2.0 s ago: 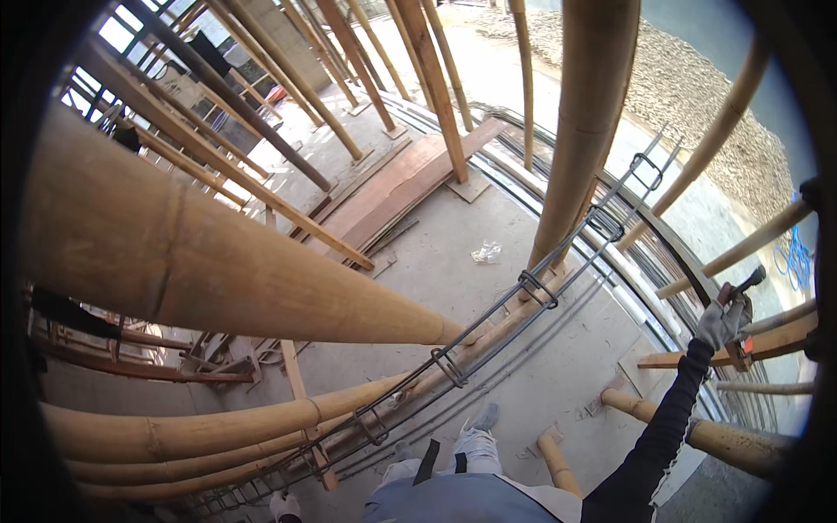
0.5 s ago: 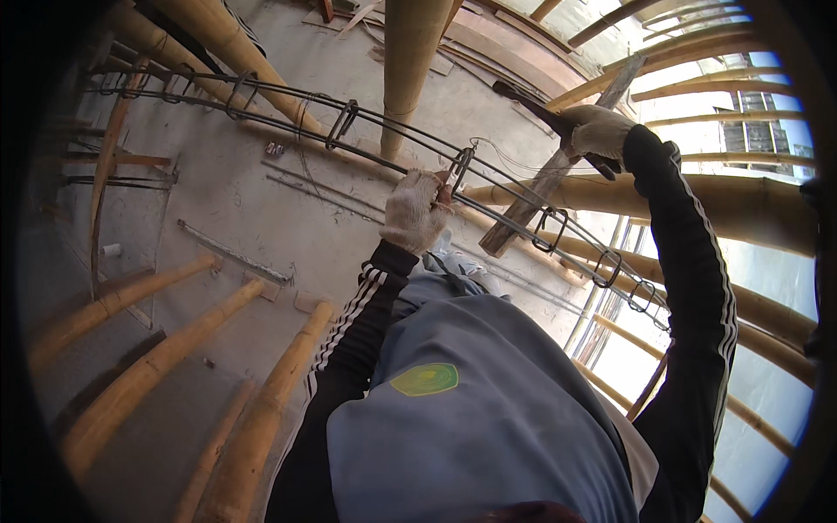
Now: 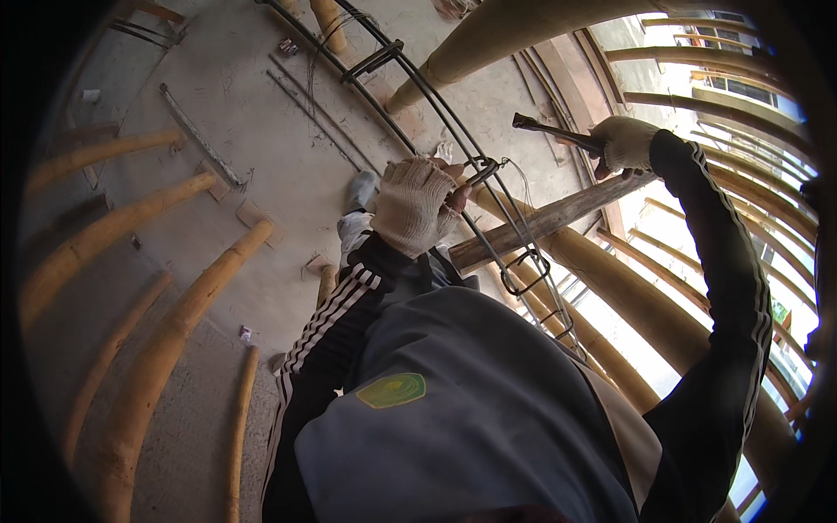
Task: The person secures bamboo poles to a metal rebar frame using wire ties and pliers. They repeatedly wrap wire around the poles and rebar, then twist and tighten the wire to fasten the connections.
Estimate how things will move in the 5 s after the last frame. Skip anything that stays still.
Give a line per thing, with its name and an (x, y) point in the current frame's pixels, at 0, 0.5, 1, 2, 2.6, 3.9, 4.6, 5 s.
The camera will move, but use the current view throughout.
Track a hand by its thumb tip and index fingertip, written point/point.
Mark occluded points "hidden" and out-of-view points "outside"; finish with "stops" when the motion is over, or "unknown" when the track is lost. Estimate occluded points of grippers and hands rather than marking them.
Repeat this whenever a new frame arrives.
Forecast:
long-handled steel pliers: (562, 135) (554, 149) (544, 146) (538, 136) (543, 135) (545, 137) (550, 140) (549, 146)
single piece of tie wire: (519, 174) (519, 174) (519, 166) (516, 169) (521, 168) (507, 162) stops
left hand: (463, 186)/(459, 167) (482, 183)/(482, 145) (481, 183)/(481, 145) (484, 181)/(482, 145) (485, 183)/(485, 146) (526, 209)/(525, 196) stops
right hand: (604, 176)/(599, 162) (607, 166)/(591, 163) (602, 149)/(588, 151) (602, 117)/(596, 130) (597, 125)/(591, 130) (604, 137)/(599, 138) (607, 128)/(599, 127) (611, 136)/(593, 129)

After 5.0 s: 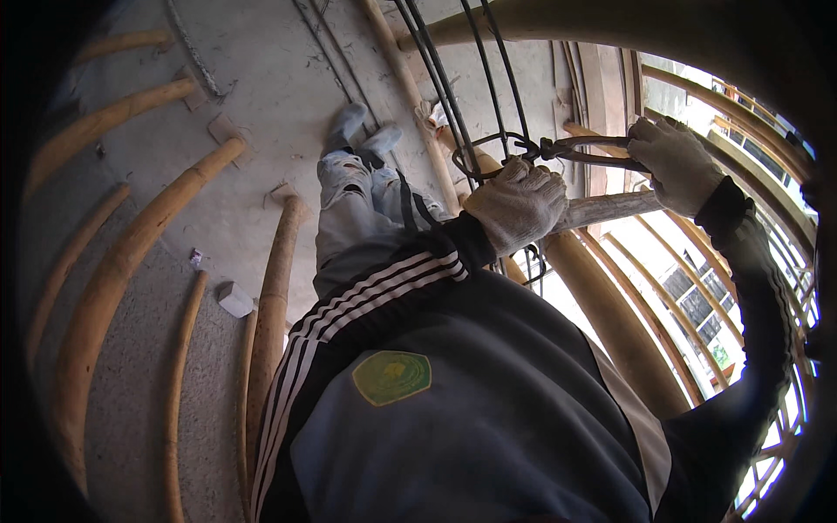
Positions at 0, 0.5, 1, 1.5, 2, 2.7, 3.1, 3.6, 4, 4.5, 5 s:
long-handled steel pliers: (588, 150) (573, 154) (567, 150) (590, 158) (639, 159) (581, 155) (572, 157) (565, 156) (563, 157) (566, 151) (572, 151)
single piece of tie wire: (549, 162) (539, 158) (533, 158) (541, 157) hidden hidden hidden hidden hidden (606, 95) (584, 109)
left hand: (545, 210)/(552, 192) (543, 211)/(547, 198) (538, 209)/(542, 194) (543, 214)/(545, 200) (619, 175)/(619, 144) (655, 198)/(639, 151) (646, 192)/(637, 162) (649, 193)/(638, 167) (645, 197)/(636, 157) (640, 186)/(640, 162) (645, 183)/(634, 149)
right hand: (656, 169)/(641, 154) (603, 171)/(608, 153) (594, 157)/(592, 139) (646, 169)/(638, 150) (651, 169)/(651, 143) (669, 183)/(665, 148) (657, 189)/(663, 165) (656, 183)/(662, 163) (662, 189)/(662, 164) (654, 208)/(647, 188) (648, 176)/(655, 149)

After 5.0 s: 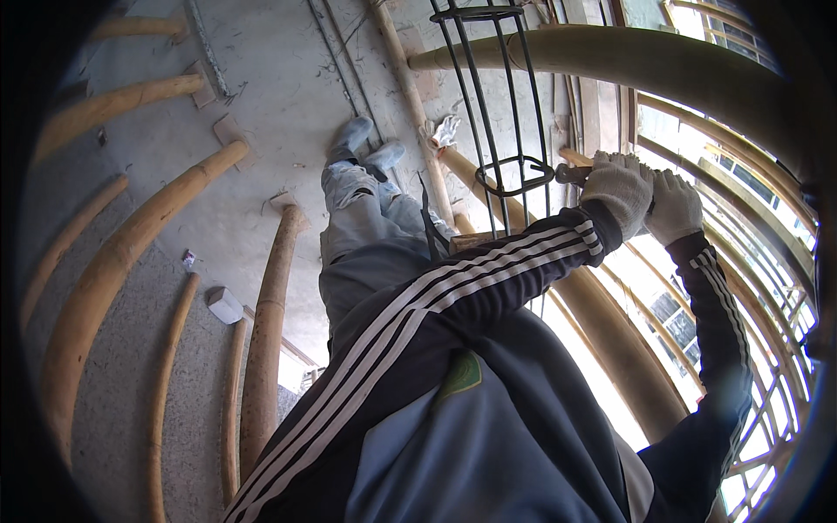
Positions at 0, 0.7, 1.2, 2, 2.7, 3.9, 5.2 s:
long-handled steel pliers: (575, 175) (601, 176) (619, 165) (587, 250) (488, 358) (525, 389) (505, 347)
bundle of thin tie wires: hidden outside outside (543, 228) (545, 284) (515, 261) (578, 292)
single piece of tie wire: (590, 136) (557, 155) (561, 178) hidden hidden hidden hidden
left hand: (642, 205)/(633, 174) (576, 306)/(587, 300) (526, 357)/(533, 347) (606, 219)/(577, 217) (555, 283)/(548, 275) (535, 278)/(528, 265) (544, 309)/(565, 319)
right hand: (645, 199)/(652, 174) (660, 188)/(662, 181) (675, 198)/(680, 176) (588, 314)/(615, 317) (458, 374)/(462, 371) (516, 381)/(514, 374) (554, 336)/(547, 322)

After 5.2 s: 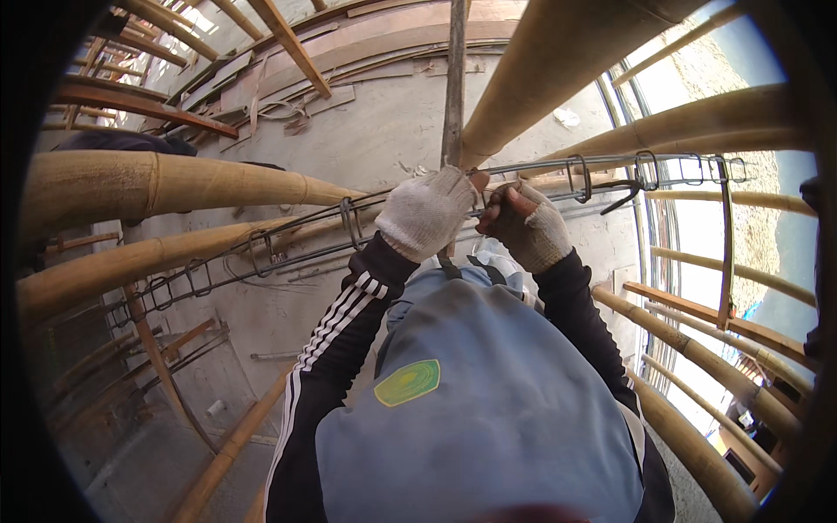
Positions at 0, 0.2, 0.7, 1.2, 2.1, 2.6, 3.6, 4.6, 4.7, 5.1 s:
bundle of thin tie wires: (425, 183) (394, 178) (434, 245) (424, 144) (452, 158) hidden hidden (472, 163) stops
left hand: (466, 204)/(484, 177) (464, 208)/(485, 183) (446, 262)/(464, 249) (418, 150)/(429, 146) (446, 166)/(456, 169) (448, 166)/(455, 171) (442, 164)/(458, 165) (463, 168)/(474, 167) (463, 170)/(473, 168) (466, 181)/(473, 172)
right hand: (514, 185)/(495, 192) (513, 199)/(500, 210) (473, 260)/(470, 264) (533, 203)/(529, 196) (508, 206)/(511, 196) (479, 202)/(482, 186) (475, 187)/(477, 173) (490, 179)/(491, 173) (491, 174)/(492, 169) (492, 167)/(490, 158)

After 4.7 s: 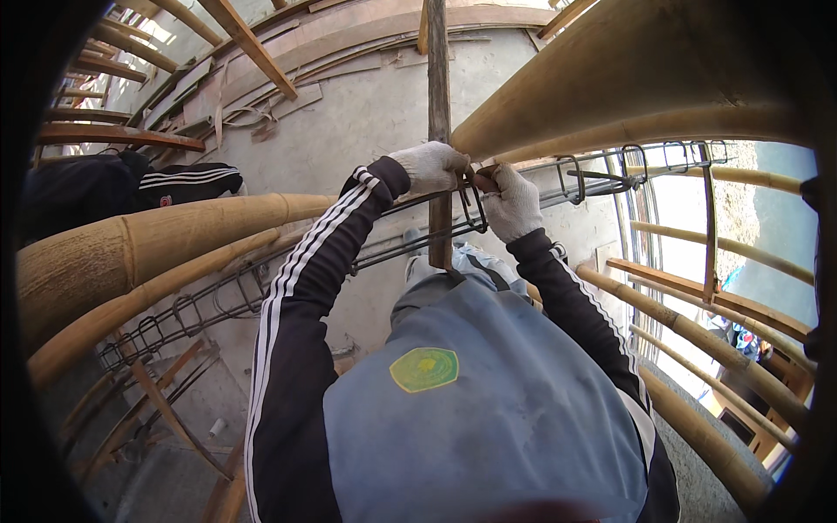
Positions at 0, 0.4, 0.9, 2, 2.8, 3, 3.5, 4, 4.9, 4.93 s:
bundle of thin tie wires: (458, 167) (460, 173) (454, 169) (450, 172) (449, 173) (449, 174) (448, 175) (450, 179) (416, 136) (413, 136)
right hand: (484, 183)/(485, 177) (485, 176)/(483, 166) (486, 176)/(484, 170) (490, 163)/(488, 157) (485, 213)/(486, 195) (480, 215)/(481, 196) (484, 207)/(483, 195) (492, 191)/(487, 182) (484, 188)/(478, 178) (483, 188)/(478, 177)

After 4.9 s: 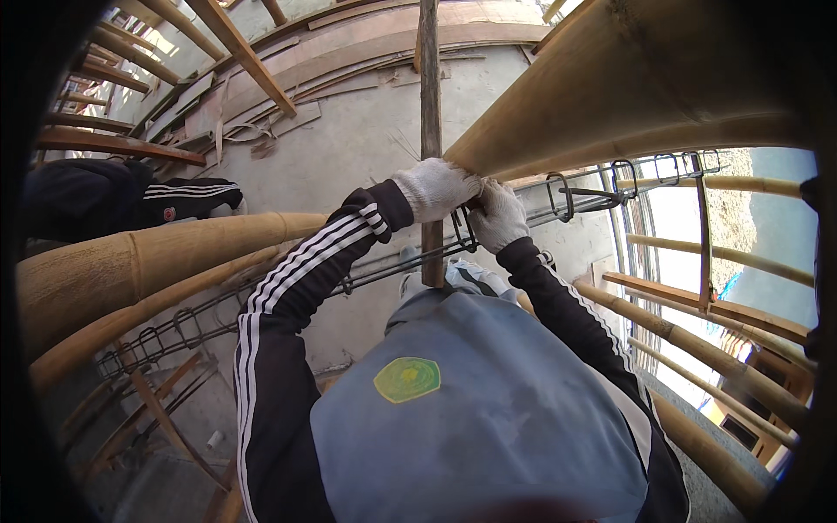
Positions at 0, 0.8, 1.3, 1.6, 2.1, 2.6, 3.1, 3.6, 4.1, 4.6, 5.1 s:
bundle of thin tie wires: (405, 157) hidden hidden (434, 199) (442, 196) (439, 188) (433, 186) (442, 202) (427, 194) (420, 200) (406, 180)
left hand: (454, 198)/(464, 190) (468, 190)/(467, 186) (456, 212)/(466, 202) (447, 210)/(451, 195) (447, 208)/(447, 197) (446, 197)/(448, 187) (444, 193)/(446, 175) (451, 211)/(452, 181) (447, 200)/(441, 193) (441, 202)/(431, 198) (417, 204)/(429, 195)
right hand: (474, 207)/(469, 196) (468, 199)/(470, 188) (458, 195)/(461, 189) (467, 195)/(461, 188) (469, 198)/(462, 188) (475, 217)/(472, 211) (457, 216)/(458, 203) (467, 220)/(466, 203) (464, 208)/(461, 195) (455, 202)/(449, 194) (458, 216)/(448, 203)

